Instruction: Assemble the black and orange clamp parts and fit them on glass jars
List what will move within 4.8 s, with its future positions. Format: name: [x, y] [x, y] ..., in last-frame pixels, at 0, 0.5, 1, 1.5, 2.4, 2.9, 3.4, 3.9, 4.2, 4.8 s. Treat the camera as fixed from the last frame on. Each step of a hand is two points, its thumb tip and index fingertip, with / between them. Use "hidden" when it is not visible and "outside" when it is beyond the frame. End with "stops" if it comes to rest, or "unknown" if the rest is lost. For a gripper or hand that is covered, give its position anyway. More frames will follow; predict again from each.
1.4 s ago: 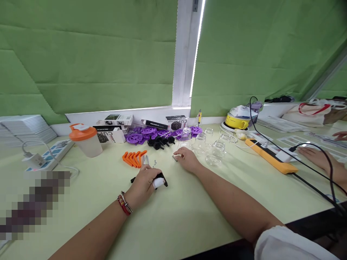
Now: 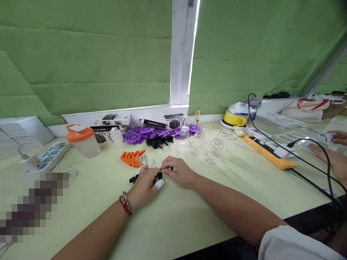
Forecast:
small metal spring: hidden hidden [159, 163] [159, 163] [159, 163] [155, 166] [160, 166] [161, 169] [158, 171] hidden
right hand: [163, 170]/[160, 172] [162, 172]/[158, 173] [162, 174]/[158, 175] [161, 174]/[158, 175] [161, 173]/[155, 171] [163, 173]/[156, 165] [167, 168]/[165, 171] [165, 161]/[163, 161] [163, 164]/[164, 163] [161, 174]/[159, 176]

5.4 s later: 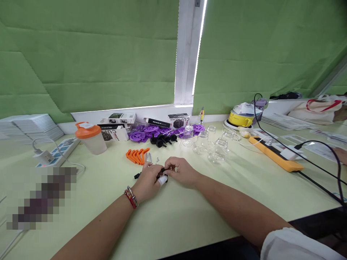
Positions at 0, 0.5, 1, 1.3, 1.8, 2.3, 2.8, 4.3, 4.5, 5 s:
bunch of black plastic handles: [151, 175] [151, 177] [158, 176] [161, 176] [161, 175] [157, 176] hidden [170, 159] [172, 156] [176, 152]
left hand: [164, 176]/[163, 178] [150, 193]/[155, 168] [162, 186]/[164, 170] [167, 187]/[167, 169] [163, 179]/[162, 160] [139, 155]/[143, 154] [141, 156]/[144, 155] stops
right hand: [166, 172]/[166, 171] [164, 167]/[165, 168] [165, 166]/[165, 168] [167, 165]/[167, 167] [166, 165]/[164, 167] [150, 203]/[145, 179] unknown

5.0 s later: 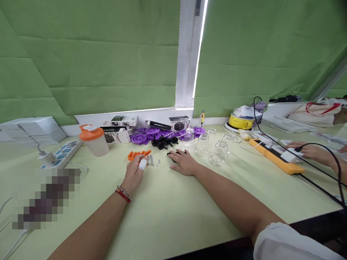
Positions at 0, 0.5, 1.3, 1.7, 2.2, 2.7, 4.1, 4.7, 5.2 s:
black pump head with metal tube: hidden hidden hidden hidden hidden hidden [133, 165] [123, 161] [126, 163]
orange plastic lever: [147, 152] [147, 152] [147, 152] [147, 152] [147, 152] [147, 152] [147, 152] [145, 153] [156, 149]
left hand: [145, 160]/[148, 157] [145, 159]/[148, 158] [145, 159]/[148, 160] [144, 159]/[147, 159] [144, 159]/[146, 158] [140, 158]/[143, 157] [131, 154]/[131, 155] [123, 153]/[125, 156] [131, 155]/[130, 156]

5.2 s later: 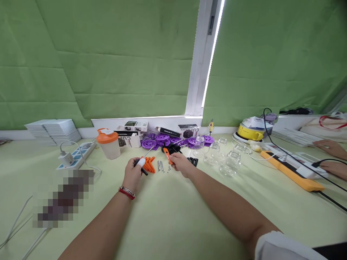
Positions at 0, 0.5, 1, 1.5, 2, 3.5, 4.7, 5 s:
black pump head with metal tube: [139, 167] [157, 172] [159, 174] [163, 176] [166, 180] [144, 167] [154, 171] [171, 183]
orange plastic lever: [168, 155] [182, 162] [178, 167] [175, 172] [173, 177] [150, 162] [161, 166] [179, 179]
small metal pin: hidden hidden hidden hidden hidden [163, 166] [169, 161] [173, 167]
left hand: [145, 160]/[143, 160] [167, 175]/[162, 169] [170, 179]/[165, 169] [174, 184]/[168, 173] [177, 183]/[172, 174] [141, 161]/[143, 161] [152, 163]/[156, 164] [171, 170]/[176, 173]
right hand: [170, 158]/[171, 162] [184, 166]/[186, 171] [182, 170]/[184, 175] [180, 175]/[181, 181] [178, 179]/[180, 184] [169, 175]/[166, 171] [173, 158]/[169, 157] [174, 161]/[173, 159]

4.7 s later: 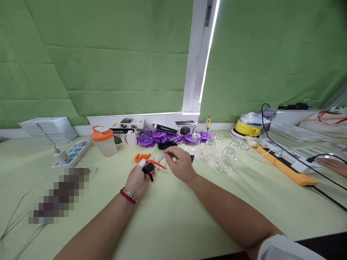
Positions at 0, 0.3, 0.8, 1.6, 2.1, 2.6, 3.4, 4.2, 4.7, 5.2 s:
black pump head with metal tube: [149, 168] [165, 179] [167, 181] [163, 178] [165, 185] [165, 184] [159, 174] [153, 166] stops
orange plastic lever: [156, 163] [173, 176] [174, 178] [168, 174] [165, 177] [166, 176] [162, 168] [155, 160] [152, 155] [153, 156]
small metal pin: [162, 158] [167, 164] [166, 165] hidden hidden hidden hidden hidden hidden hidden
single black plastic handle: [192, 159] [192, 159] [192, 159] [192, 159] [192, 159] [192, 159] [192, 158] [187, 151] [165, 173] [165, 172]
left hand: [146, 160]/[150, 161] [165, 167]/[170, 169] [165, 168]/[172, 173] [162, 166]/[166, 166] [161, 180]/[166, 178] [165, 181]/[167, 178] [155, 170]/[159, 166] [147, 165]/[151, 160] [143, 162]/[146, 157] [145, 163]/[148, 157]
right hand: [167, 155]/[163, 154] [168, 158]/[167, 156] [166, 161]/[165, 159] [164, 183]/[159, 176] [168, 191]/[162, 183] [166, 193]/[162, 180] [194, 159]/[194, 159] [187, 155]/[188, 157] [168, 178]/[165, 176] [166, 178]/[165, 174]

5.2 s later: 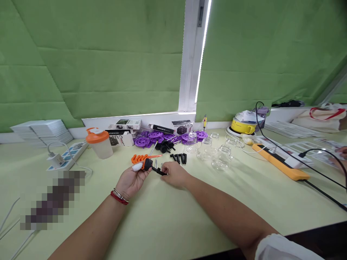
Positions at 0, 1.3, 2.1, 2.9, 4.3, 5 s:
left hand: [141, 164]/[144, 158] [142, 164]/[147, 161] [142, 165]/[147, 162] [143, 166]/[149, 163] [143, 161]/[145, 152] unknown
right hand: [162, 178]/[162, 174] [164, 173]/[159, 174] [164, 173]/[159, 176] [164, 173]/[160, 173] [154, 175]/[152, 178] [157, 172]/[154, 175]

